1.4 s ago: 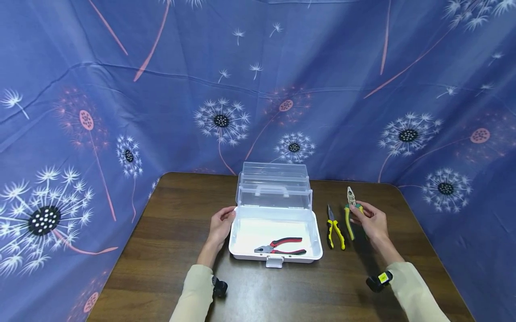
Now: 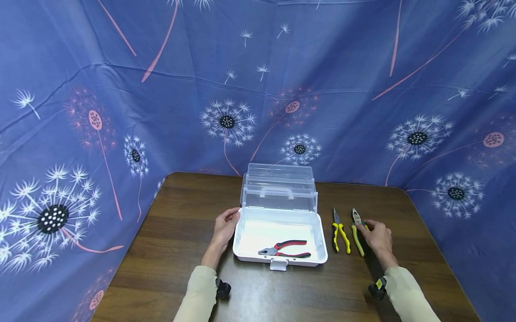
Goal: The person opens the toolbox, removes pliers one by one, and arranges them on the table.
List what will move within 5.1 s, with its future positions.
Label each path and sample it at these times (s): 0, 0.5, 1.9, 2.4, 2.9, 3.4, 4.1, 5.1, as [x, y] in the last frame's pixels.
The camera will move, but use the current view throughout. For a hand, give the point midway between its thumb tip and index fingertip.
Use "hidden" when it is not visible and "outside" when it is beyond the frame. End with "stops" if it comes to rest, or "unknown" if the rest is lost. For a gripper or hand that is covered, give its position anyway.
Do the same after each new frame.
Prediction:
red and black pliers: [281, 250] [281, 250] [281, 250] [281, 250] [277, 250] [278, 249] [279, 244] [290, 233]
right hand: [368, 224] [369, 226] [312, 223] [291, 238] [281, 248] [281, 252] [282, 252] [289, 239]

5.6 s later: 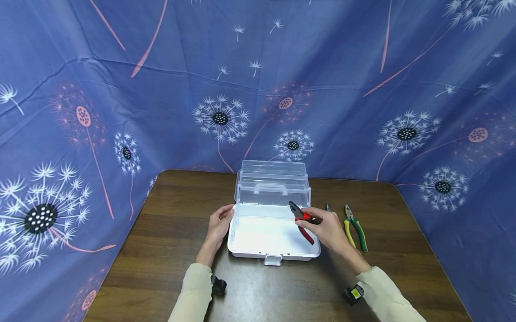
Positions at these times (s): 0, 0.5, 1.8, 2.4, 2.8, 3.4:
red and black pliers: [304, 219] [323, 213] [374, 213] [379, 220] [374, 224] [370, 225]
right hand: [303, 220] [326, 209] [378, 210] [386, 219] [381, 222] [380, 222]

